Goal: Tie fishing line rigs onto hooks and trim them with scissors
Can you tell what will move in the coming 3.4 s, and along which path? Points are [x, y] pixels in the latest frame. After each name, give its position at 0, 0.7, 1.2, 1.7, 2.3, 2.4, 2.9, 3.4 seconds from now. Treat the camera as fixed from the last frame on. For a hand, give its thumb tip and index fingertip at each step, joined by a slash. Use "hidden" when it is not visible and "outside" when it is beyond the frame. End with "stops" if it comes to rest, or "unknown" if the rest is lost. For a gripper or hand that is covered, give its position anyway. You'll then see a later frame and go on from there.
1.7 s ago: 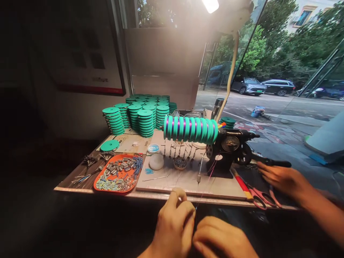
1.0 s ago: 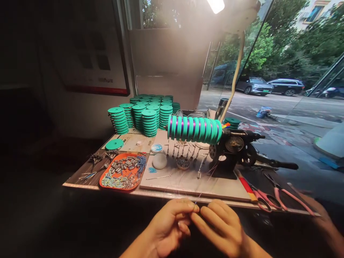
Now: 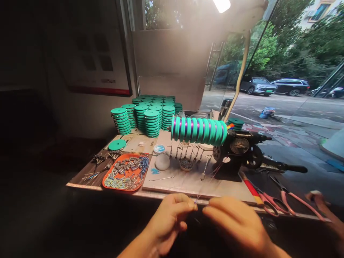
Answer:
pink fishing line rig with sinker: [198, 196] [198, 197] [198, 197] [200, 197] [193, 201] [195, 202] [207, 204] [206, 202]
left hand: [198, 208]/[194, 209] [190, 210]/[197, 213] [194, 206]/[193, 210] [198, 209]/[198, 219] [191, 204]/[195, 212] [197, 207]/[195, 211] [211, 215]/[204, 222] [206, 211]/[203, 219]
right hand: [211, 215]/[200, 211] [197, 222]/[196, 231] [195, 200]/[187, 200] [197, 233]/[202, 245] [185, 187]/[183, 189] [202, 201]/[196, 203] [204, 228]/[207, 240] [214, 224]/[210, 221]

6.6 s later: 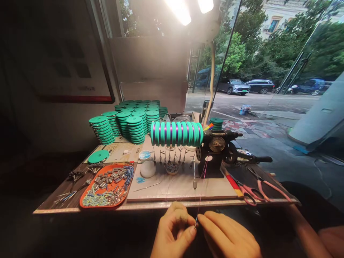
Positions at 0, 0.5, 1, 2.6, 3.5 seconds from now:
pink fishing line rig with sinker: [198, 209] [196, 209] [195, 209] [195, 209] [163, 204]
left hand: [198, 229]/[198, 230] [195, 226]/[195, 230] [189, 239]/[193, 229] [191, 219]/[192, 224] [156, 214]/[150, 217]
right hand: [209, 226]/[198, 221] [196, 217]/[196, 220] [194, 219]/[194, 224] unknown

